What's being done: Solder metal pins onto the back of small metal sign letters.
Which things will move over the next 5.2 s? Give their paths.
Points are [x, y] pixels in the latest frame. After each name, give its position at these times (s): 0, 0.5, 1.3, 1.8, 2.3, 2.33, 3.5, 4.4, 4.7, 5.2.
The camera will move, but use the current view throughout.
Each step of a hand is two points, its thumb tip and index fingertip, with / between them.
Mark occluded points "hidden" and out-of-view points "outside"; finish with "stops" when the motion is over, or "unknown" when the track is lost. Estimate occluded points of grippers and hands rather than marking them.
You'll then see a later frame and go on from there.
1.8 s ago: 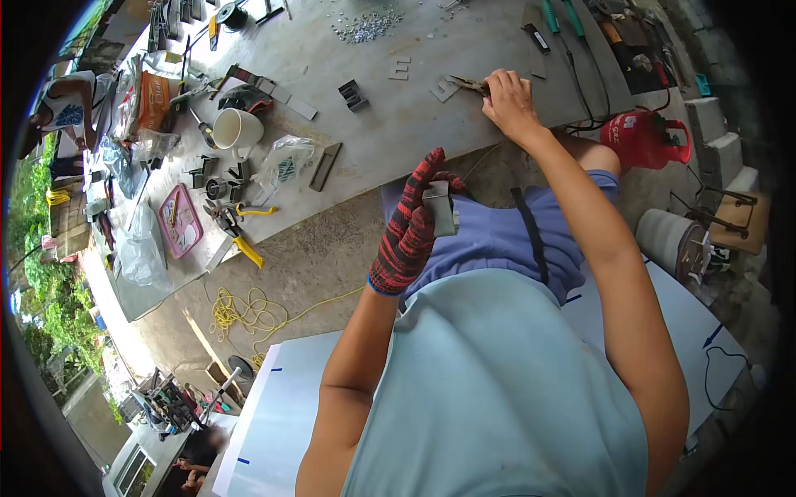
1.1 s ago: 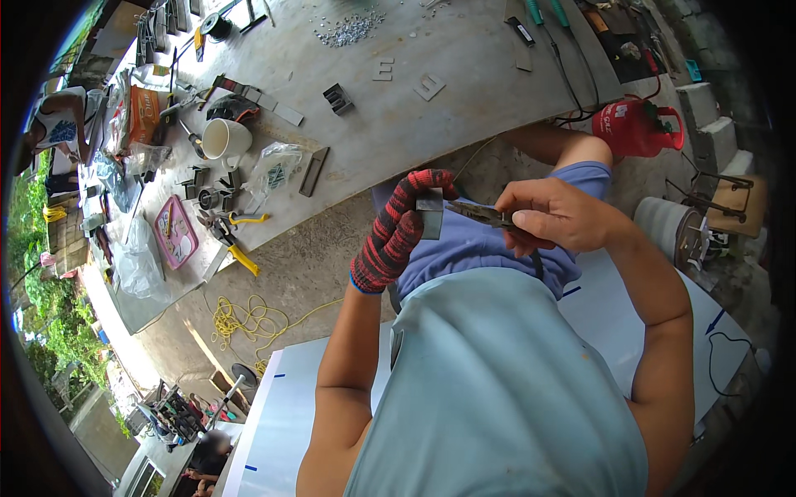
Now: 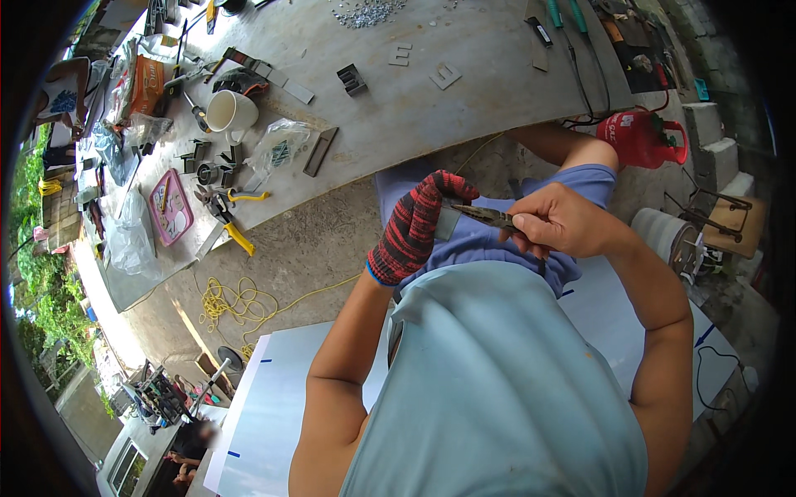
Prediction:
red-handled needle-nose pliers: [501, 221] [501, 224] [489, 81] stops
metal strip bent into a letter E: [446, 220] [446, 223] [430, 191] [424, 174] [424, 175] [423, 175] [448, 162] [466, 180] [469, 181] [471, 186]
left hand: [432, 189]/[468, 193] [434, 187]/[467, 191] [381, 159]/[433, 136] [363, 149]/[415, 131] [369, 159]/[422, 141] [370, 158]/[422, 141] [411, 163]/[420, 123] [461, 191]/[449, 145] [466, 195]/[452, 139] [471, 207]/[448, 144]
right hand: [514, 222]/[511, 244] [514, 221]/[509, 245] [486, 88]/[490, 70] [472, 196]/[480, 171] [450, 205]/[446, 194] [450, 204]/[446, 193] [463, 180]/[461, 168] [486, 182]/[478, 173] [490, 183]/[479, 174] [490, 182]/[478, 179]

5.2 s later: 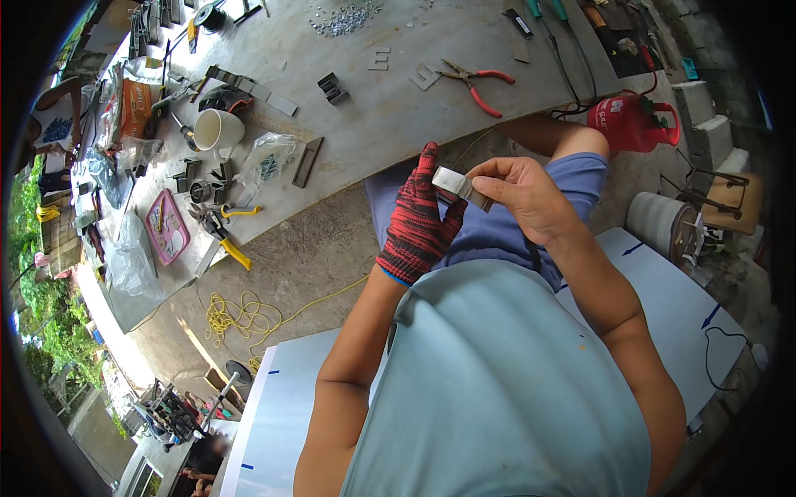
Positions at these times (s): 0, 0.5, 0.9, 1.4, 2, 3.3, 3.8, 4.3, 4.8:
metal strip bent into a letter E: [458, 186] [470, 212] [479, 213] [480, 210] [480, 200] [476, 179] [478, 175] [481, 172] [476, 169]
left hand: [460, 206]/[431, 146] [455, 218]/[461, 207] [467, 216]/[475, 206] [470, 209]/[477, 199] [466, 207]/[470, 198] [471, 205]/[466, 191] [480, 208]/[470, 196] [485, 204]/[474, 194] [481, 199]/[470, 192]
right hand: [475, 181]/[464, 179] [479, 192]/[475, 190] [488, 207]/[484, 197] [484, 204]/[488, 192] [492, 202]/[480, 183] [500, 196]/[494, 181] [500, 203]/[501, 189] [505, 196]/[508, 187] [507, 190]/[508, 185]

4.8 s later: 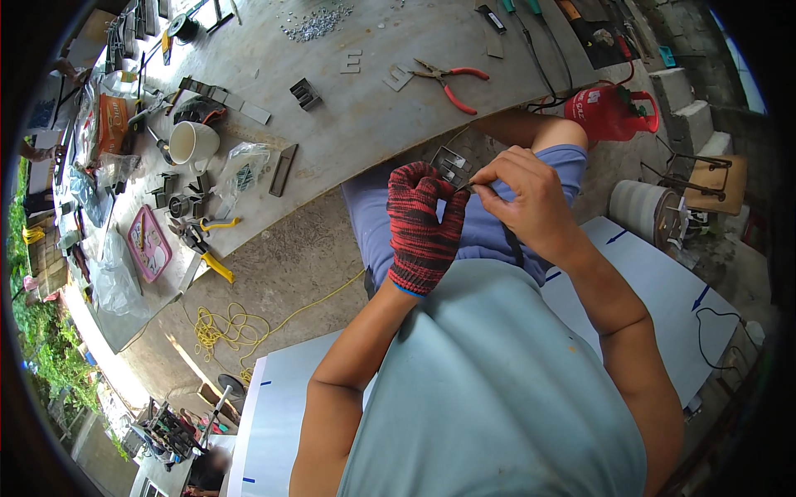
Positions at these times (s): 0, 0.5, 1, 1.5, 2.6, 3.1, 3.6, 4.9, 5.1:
left hand: [459, 197]/[447, 191] [457, 187]/[447, 184] [457, 195]/[437, 170] [427, 163]/[444, 145] [453, 158]/[433, 145] [448, 155]/[428, 147] [450, 157]/[435, 152] [448, 162]/[434, 158] [449, 164]/[437, 159]
right hand: [484, 187]/[485, 181] [476, 183]/[480, 183] [495, 162]/[500, 152] [491, 154]/[492, 147] [485, 164]/[484, 152] [476, 172]/[481, 166] [476, 186]/[479, 177] [474, 194]/[476, 188] [477, 195]/[480, 189]

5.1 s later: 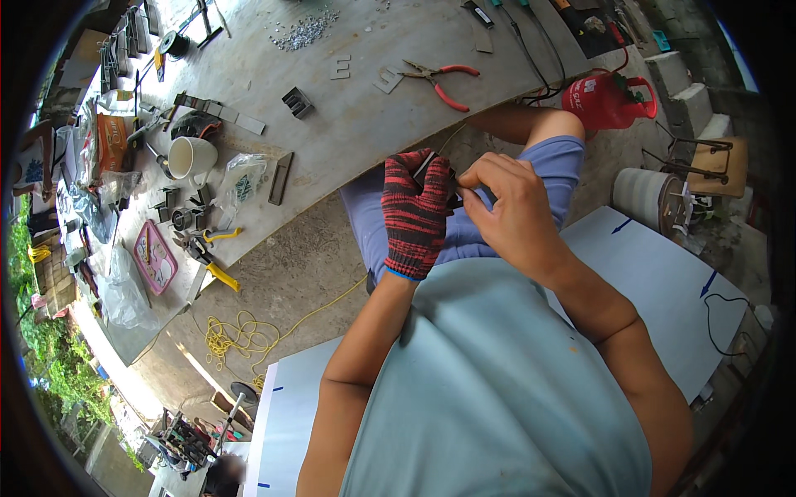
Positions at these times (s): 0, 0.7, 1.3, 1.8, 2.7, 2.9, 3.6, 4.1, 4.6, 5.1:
metal strip bent into a letter E: [439, 174] [451, 189] [454, 190] [458, 195] [454, 192] [454, 193] [460, 199] [449, 186] [425, 187] [393, 175]
left hand: [442, 164]/[429, 159] [437, 173]/[435, 169] [440, 171]/[438, 167] [449, 177]/[445, 172] [436, 173]/[440, 168] [438, 176]/[444, 171] [446, 184]/[451, 182] [439, 183]/[431, 164] [442, 200]/[411, 168] [410, 182]/[366, 153]
right hand: [470, 193]/[473, 187] [475, 192]/[481, 188] [475, 203]/[473, 194] [483, 205]/[478, 203] [475, 208]/[469, 198] [475, 210]/[470, 201] [490, 216]/[488, 217] [504, 175]/[497, 150] [466, 111]/[468, 87] [442, 90]/[449, 76]

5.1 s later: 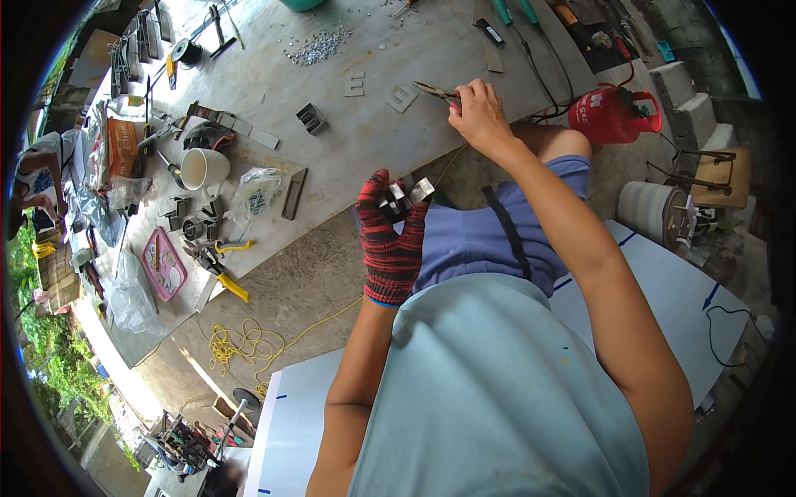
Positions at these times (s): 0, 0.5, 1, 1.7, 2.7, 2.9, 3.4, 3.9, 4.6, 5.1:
red-handled needle-nose pliers: [453, 98] [466, 221] [464, 226] [459, 220] [457, 223] [457, 222] [456, 229] [461, 231] [464, 222] [466, 224]
left hand: [422, 203]/[380, 174] [406, 193]/[374, 173] [410, 200]/[396, 172] [411, 200]/[396, 181] [419, 204]/[406, 187] [420, 202]/[405, 186] [417, 205]/[391, 184] [417, 207]/[403, 184] [431, 214]/[406, 185] [425, 209]/[402, 187]
right hand: [453, 110]/[460, 95] [473, 232]/[458, 230] [461, 238]/[463, 217] [465, 228]/[455, 229] [466, 223]/[453, 241] [467, 221]/[453, 238] [458, 243]/[457, 241] [466, 244]/[469, 234] [479, 240]/[480, 219] [477, 238]/[474, 224]

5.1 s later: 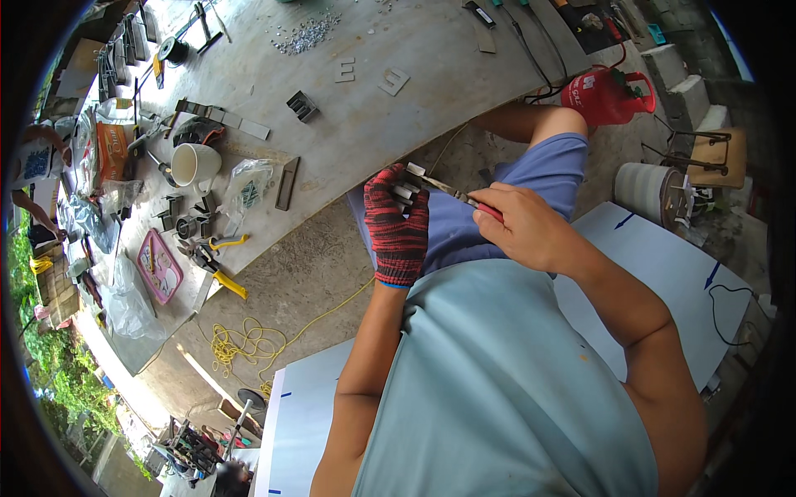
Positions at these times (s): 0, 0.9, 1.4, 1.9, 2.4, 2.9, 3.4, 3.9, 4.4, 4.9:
red-handled needle-nose pliers: [468, 200] [468, 196] [465, 206] [463, 209] [463, 201] [475, 171] [465, 171] [463, 179] [472, 174] [485, 194]
metal strip bent into a letter E: [409, 184] [418, 183] [418, 186] [418, 190] [400, 183] [413, 183] [442, 187] [448, 199] [437, 186] [422, 182]
left hand: [423, 191]/[398, 168] [433, 190]/[412, 169] [433, 191]/[415, 170] [432, 192]/[414, 171] [420, 186]/[394, 161] [424, 189]/[404, 156] [444, 197]/[427, 161] [444, 200]/[443, 177] [422, 181]/[430, 162] [409, 174]/[412, 153]
right hand: [478, 216]/[474, 203] [477, 208]/[469, 207] [474, 221]/[468, 212] [473, 221]/[474, 220] [477, 218]/[476, 210] [483, 191]/[475, 159] [461, 199]/[455, 157] [464, 200]/[455, 165] [458, 207]/[464, 157] [493, 215]/[491, 181]

